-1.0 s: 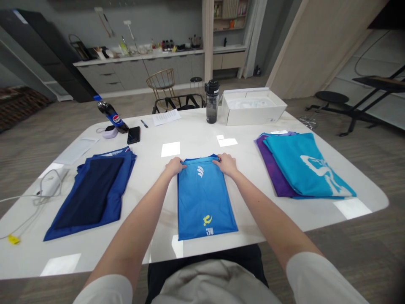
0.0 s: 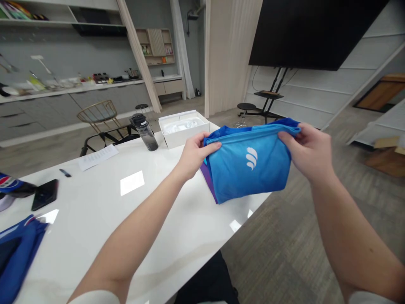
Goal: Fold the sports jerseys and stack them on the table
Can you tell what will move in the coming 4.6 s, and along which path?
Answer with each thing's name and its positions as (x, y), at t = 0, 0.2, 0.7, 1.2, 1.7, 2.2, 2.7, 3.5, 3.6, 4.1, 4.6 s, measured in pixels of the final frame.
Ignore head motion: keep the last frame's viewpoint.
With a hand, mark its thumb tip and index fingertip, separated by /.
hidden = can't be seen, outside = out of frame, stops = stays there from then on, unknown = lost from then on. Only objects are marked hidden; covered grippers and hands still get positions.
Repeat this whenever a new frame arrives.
light blue jersey with white and yellow logos: (250, 169) (236, 171) stops
dark navy garment: (8, 252) (8, 252) (8, 252) (8, 252) outside outside (108, 229) (144, 226) (144, 226) (129, 232) (146, 225)
left hand: (221, 144)/(216, 142) (205, 148)/(202, 143) (178, 191)/(182, 187) (1, 282)/(9, 269) outside (56, 281)/(61, 272) (129, 198)/(119, 193) (157, 181)/(155, 179) (153, 180)/(154, 179) (115, 196)/(114, 199) (134, 182)/(131, 172)
right hand: (276, 135)/(277, 136) (241, 138)/(242, 134) (193, 179)/(193, 180) (78, 259)/(83, 261) (56, 275)/(69, 267) (109, 243)/(101, 242) (152, 252)/(148, 251) (155, 230)/(156, 230) (157, 221)/(158, 219) (143, 199)/(145, 196) (145, 178)/(145, 172)

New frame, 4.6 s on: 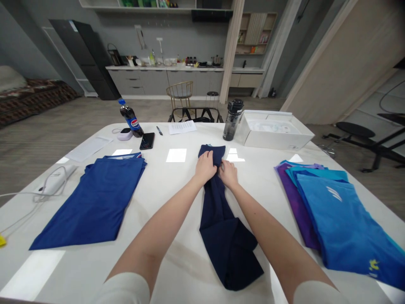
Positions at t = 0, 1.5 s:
dark navy garment: (220, 215) (212, 201)
left hand: (214, 165)/(214, 155) (173, 175)/(169, 163)
right hand: (220, 166)/(220, 159) (188, 162)/(189, 162)

